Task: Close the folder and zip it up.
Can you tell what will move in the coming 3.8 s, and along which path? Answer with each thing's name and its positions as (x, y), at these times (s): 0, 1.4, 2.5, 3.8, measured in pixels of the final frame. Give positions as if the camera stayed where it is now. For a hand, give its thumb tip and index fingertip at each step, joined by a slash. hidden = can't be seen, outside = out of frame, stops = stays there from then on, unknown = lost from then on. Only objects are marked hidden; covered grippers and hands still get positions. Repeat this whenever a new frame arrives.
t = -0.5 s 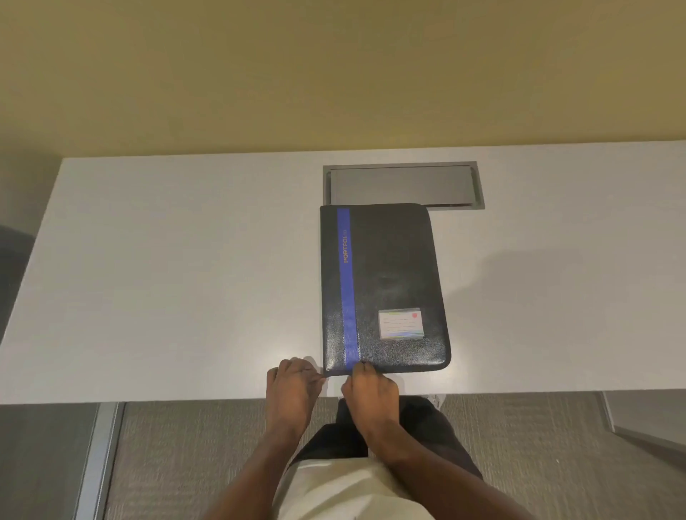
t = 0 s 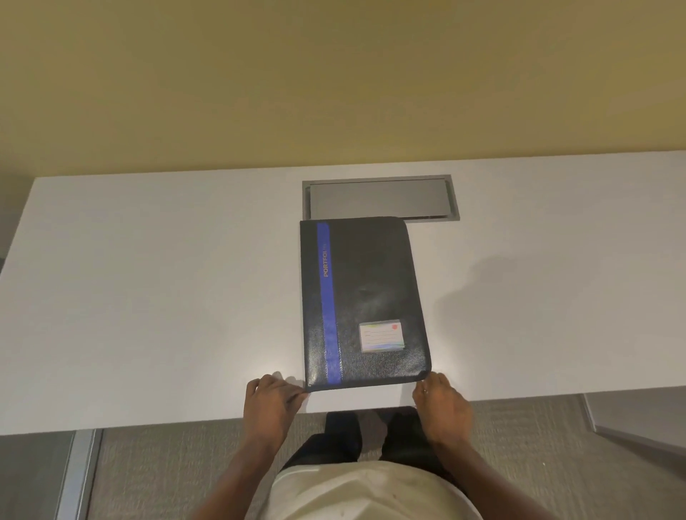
black portfolio folder with blue stripe: (362, 301) (367, 301) (368, 296) (370, 290)
left hand: (304, 401)/(306, 399) (406, 380)/(401, 323) (374, 247)/(363, 222) (374, 224)/(369, 214)
right hand: (423, 385)/(425, 391) (438, 334)/(439, 325) (431, 294)/(430, 302) (408, 211)/(405, 213)

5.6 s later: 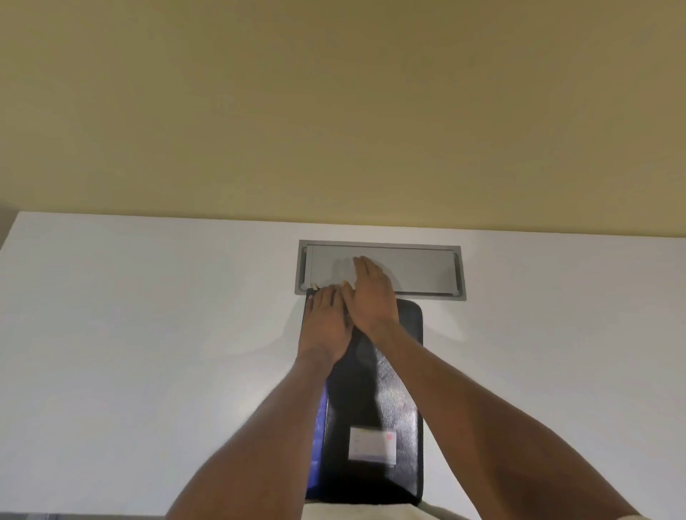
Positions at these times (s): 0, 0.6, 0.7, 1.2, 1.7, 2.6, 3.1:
black portfolio folder with blue stripe: (361, 392) (358, 398) (358, 398) (359, 395) (357, 373) (343, 314) (344, 317)
left hand: (344, 316)/(336, 292) (317, 397)/(294, 367) (318, 409)/(294, 378) (311, 391)/(304, 393) (300, 346)/(301, 355) (292, 295)/(292, 305) (294, 320)/(280, 315)
right hand: (346, 281)/(358, 258) (389, 409)/(422, 378) (391, 424)/(426, 394) (401, 412)/(411, 400) (404, 371)/(409, 367) (389, 304)/(393, 304) (365, 325)/(384, 304)

